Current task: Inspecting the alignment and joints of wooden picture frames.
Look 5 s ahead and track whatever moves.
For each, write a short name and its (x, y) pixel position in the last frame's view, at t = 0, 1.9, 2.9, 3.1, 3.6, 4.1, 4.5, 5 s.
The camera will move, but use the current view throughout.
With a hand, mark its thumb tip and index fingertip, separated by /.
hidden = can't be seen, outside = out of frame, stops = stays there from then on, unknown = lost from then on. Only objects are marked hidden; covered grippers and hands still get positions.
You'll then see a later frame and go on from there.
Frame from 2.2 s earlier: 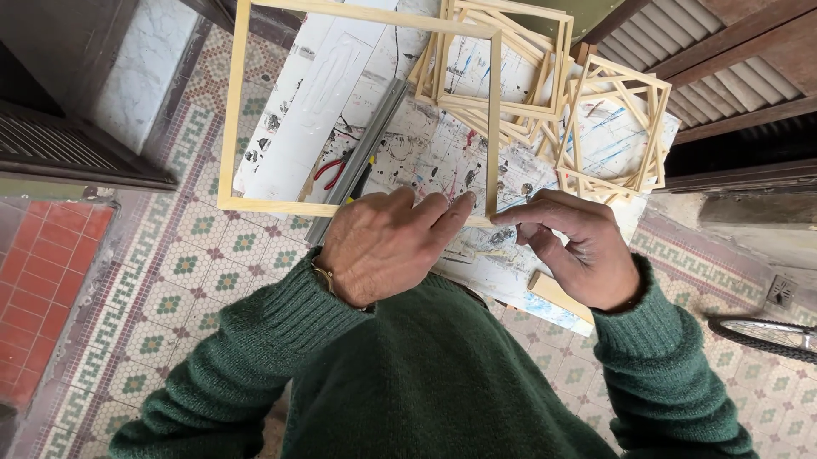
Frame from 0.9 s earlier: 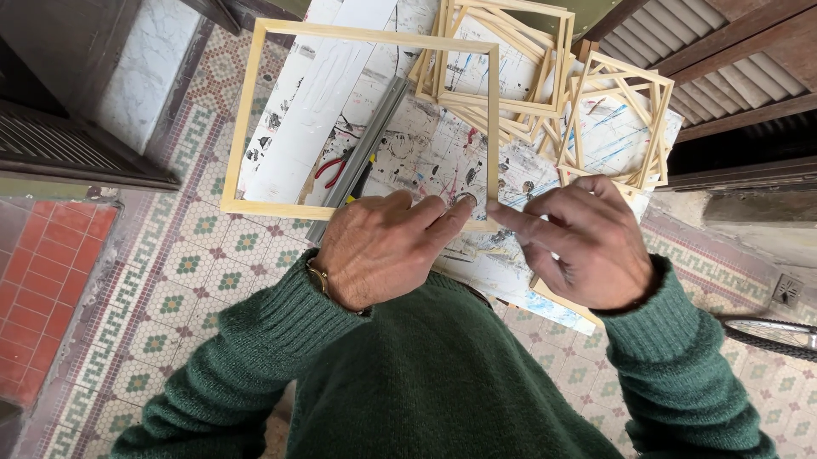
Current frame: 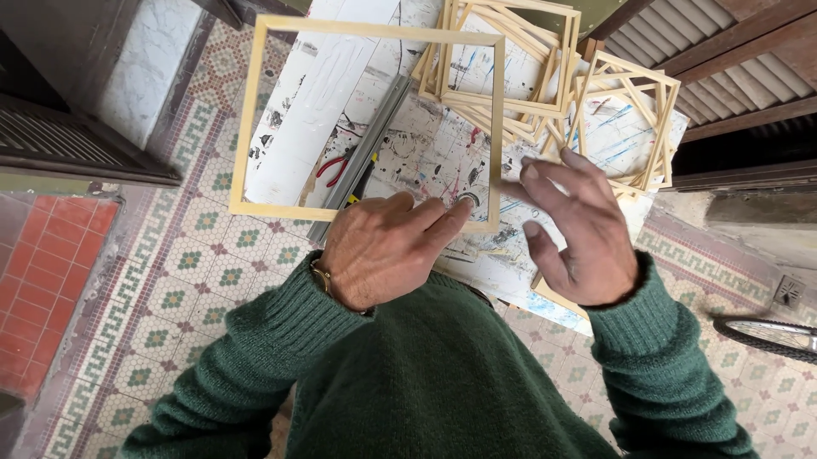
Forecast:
large light wooden picture frame: (373, 124) (8, 215) (277, 102) (268, 104) (383, 191) (405, 170) (433, 127) (179, 66)
left hand: (436, 224)/(454, 200) (479, 267)/(509, 231) (398, 217)/(408, 190) (395, 222)/(400, 194) (396, 247)/(410, 218) (418, 258)/(429, 225) (433, 247)/(441, 238) (300, 155)/(298, 145)
right hand: (535, 216)/(518, 169) (530, 257)/(546, 223) (446, 249)/(527, 130) (430, 224)/(525, 117) (489, 279)/(580, 203) (567, 299)/(534, 236) (560, 296)/(521, 244) (501, 232)/(487, 206)

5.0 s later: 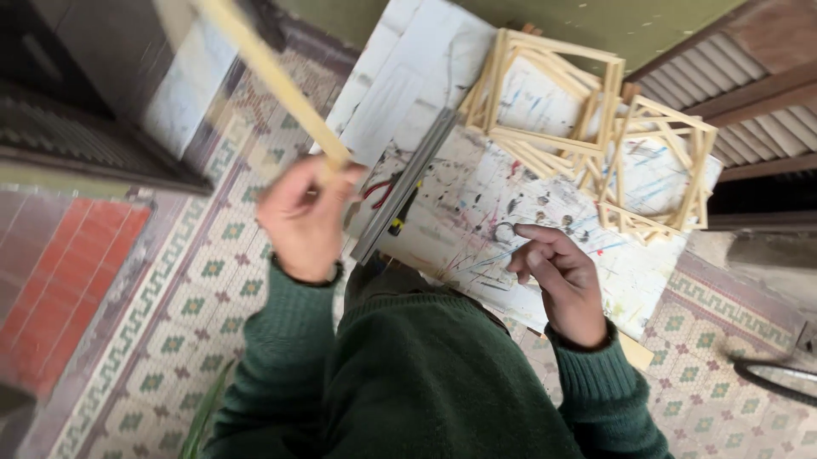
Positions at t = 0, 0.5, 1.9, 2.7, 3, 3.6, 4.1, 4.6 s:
large light wooden picture frame: (255, 96) (173, 228) (376, 228) (426, 260) (423, 260) (426, 259) (443, 177) (525, 214)
left hand: (351, 177)/(351, 169) (289, 218)/(284, 202) (487, 234)/(503, 212) (532, 264)/(550, 249) (529, 264)/(548, 248) (535, 263)/(550, 247) (525, 259)/(535, 237) (524, 259)/(533, 231)
right hand: (530, 256)/(517, 230) (408, 193)/(413, 165) (584, 283)/(535, 241) (618, 333)/(567, 276) (605, 341)/(566, 277) (589, 330)/(568, 268) (589, 291)/(596, 274) (660, 298)/(614, 297)

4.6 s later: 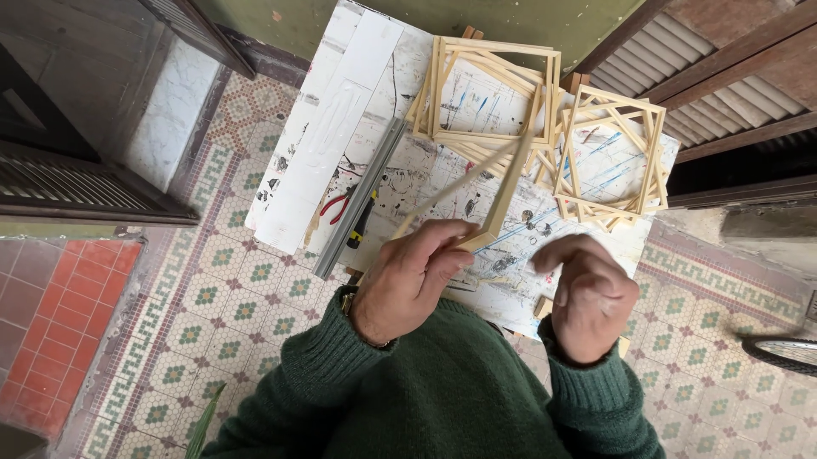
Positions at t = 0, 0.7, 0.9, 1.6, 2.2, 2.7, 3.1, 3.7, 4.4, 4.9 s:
large light wooden picture frame: (460, 210) (453, 228) (454, 228) (438, 211) (454, 220) (458, 234) (461, 243) (458, 243) (447, 240) (533, 292)
left hand: (463, 255)/(469, 226) (475, 267)/(478, 244) (476, 269)/(479, 244) (494, 277)/(492, 250) (507, 290)/(500, 264) (501, 293)/(494, 272) (504, 300)/(493, 281) (509, 301)/(499, 280) (494, 287)/(489, 276) unknown
right hand: (595, 282)/(560, 285) (516, 349)/(604, 246) (513, 353)/(609, 247) (504, 266)/(616, 236) (738, 279)/(624, 170) (730, 371)/(588, 202) (713, 416)/(590, 238) (742, 359)/(604, 175) (602, 433)/(543, 228) (717, 291)/(721, 197)

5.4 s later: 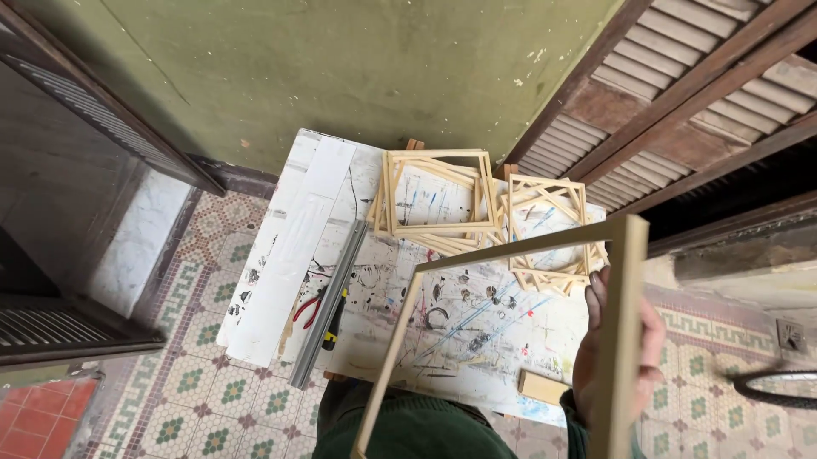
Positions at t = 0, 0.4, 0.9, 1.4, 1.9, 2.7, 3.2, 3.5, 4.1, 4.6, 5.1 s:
large light wooden picture frame: (504, 363) (404, 318) (388, 309) (409, 296) (343, 286) (242, 317) (227, 355) (217, 346) (275, 290) (408, 296) (359, 302)
left hand: outside/(466, 440) (472, 361)/(472, 333) (453, 389)/(449, 374) (420, 337)/(419, 315) (431, 324)/(435, 295) (331, 343)/(328, 319) (280, 382)/(276, 357) (269, 371)/(267, 347) (319, 333)/(314, 307) (420, 351)/(427, 308) (466, 358)/(480, 320)
right hand: (658, 377)/(634, 298) (489, 378)/(541, 331) (565, 254)/(525, 236) (433, 334)/(443, 323) (430, 378)/(451, 324) (419, 359)/(425, 325) (338, 287)/(332, 259) (326, 276)/(319, 246) (398, 275)/(356, 277) (537, 344)/(465, 323) (602, 375)/(526, 346)

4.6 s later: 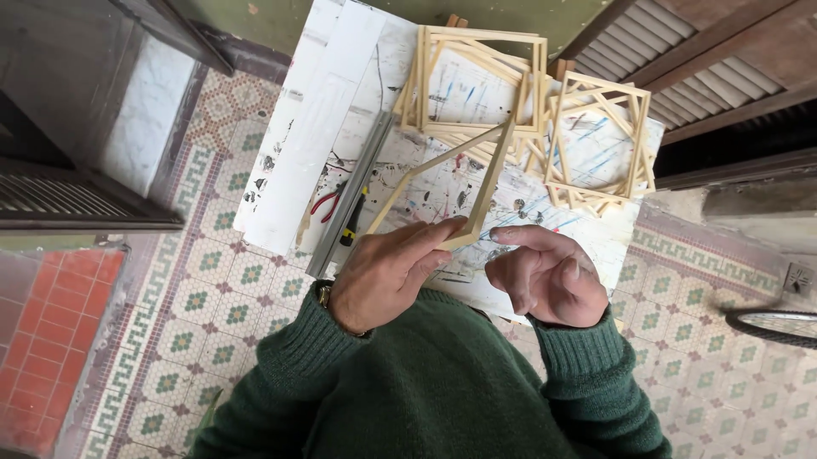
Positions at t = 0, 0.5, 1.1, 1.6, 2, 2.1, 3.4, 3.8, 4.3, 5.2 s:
large light wooden picture frame: (440, 198) (386, 196) (374, 269) (373, 275) (372, 276) (372, 274) (372, 271) (374, 269) (394, 188) (485, 258)
left hand: (446, 257)/(460, 213) (495, 269)/(520, 231) (512, 256)/(525, 210) (504, 254)/(522, 217) (503, 253)/(520, 208) (503, 254)/(520, 207) (506, 261)/(521, 216) (509, 264)/(523, 216) (460, 243)/(466, 216) (490, 280)/(503, 238)
right hand: (581, 263)/(500, 234) (643, 303)/(563, 265) (629, 336)/(531, 272) (615, 331)/(518, 263) (603, 335)/(514, 261) (597, 339)/(514, 261) (575, 355)/(518, 260) (559, 355)/(521, 252) (598, 284)/(607, 219) (548, 330)/(639, 235)

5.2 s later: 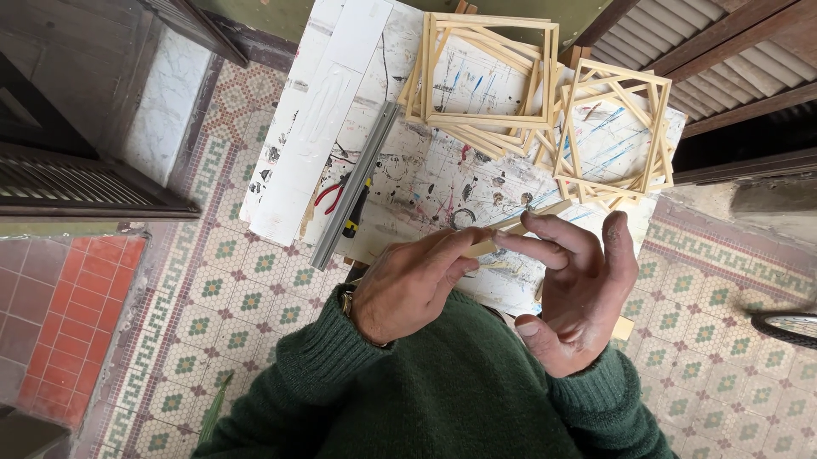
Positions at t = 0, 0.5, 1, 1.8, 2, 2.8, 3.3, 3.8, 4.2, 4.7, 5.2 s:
large light wooden picture frame: (466, 245) (463, 241) (444, 209) (368, 148) (359, 146) (378, 146) (396, 179) (393, 170) (393, 163) (382, 133) (386, 146)
left hand: (472, 267)/(484, 224) (471, 267)/(482, 228) (488, 268)/(492, 234) (471, 261)/(472, 235) (457, 252)/(463, 229) (460, 259)/(467, 233) (465, 271)/(468, 242) (465, 271)/(468, 243) (463, 271)/(468, 242) (432, 267)/(458, 243) (444, 276)/(461, 246)
right hand: (523, 318)/(621, 221) (537, 310)/(639, 227) (500, 266)/(622, 246) (505, 238)/(618, 211) (587, 247)/(648, 197) (582, 306)/(513, 250) (539, 313)/(525, 264) (544, 329)/(530, 276) (615, 325)/(531, 269) (665, 444)/(543, 333) (528, 386)/(503, 272)

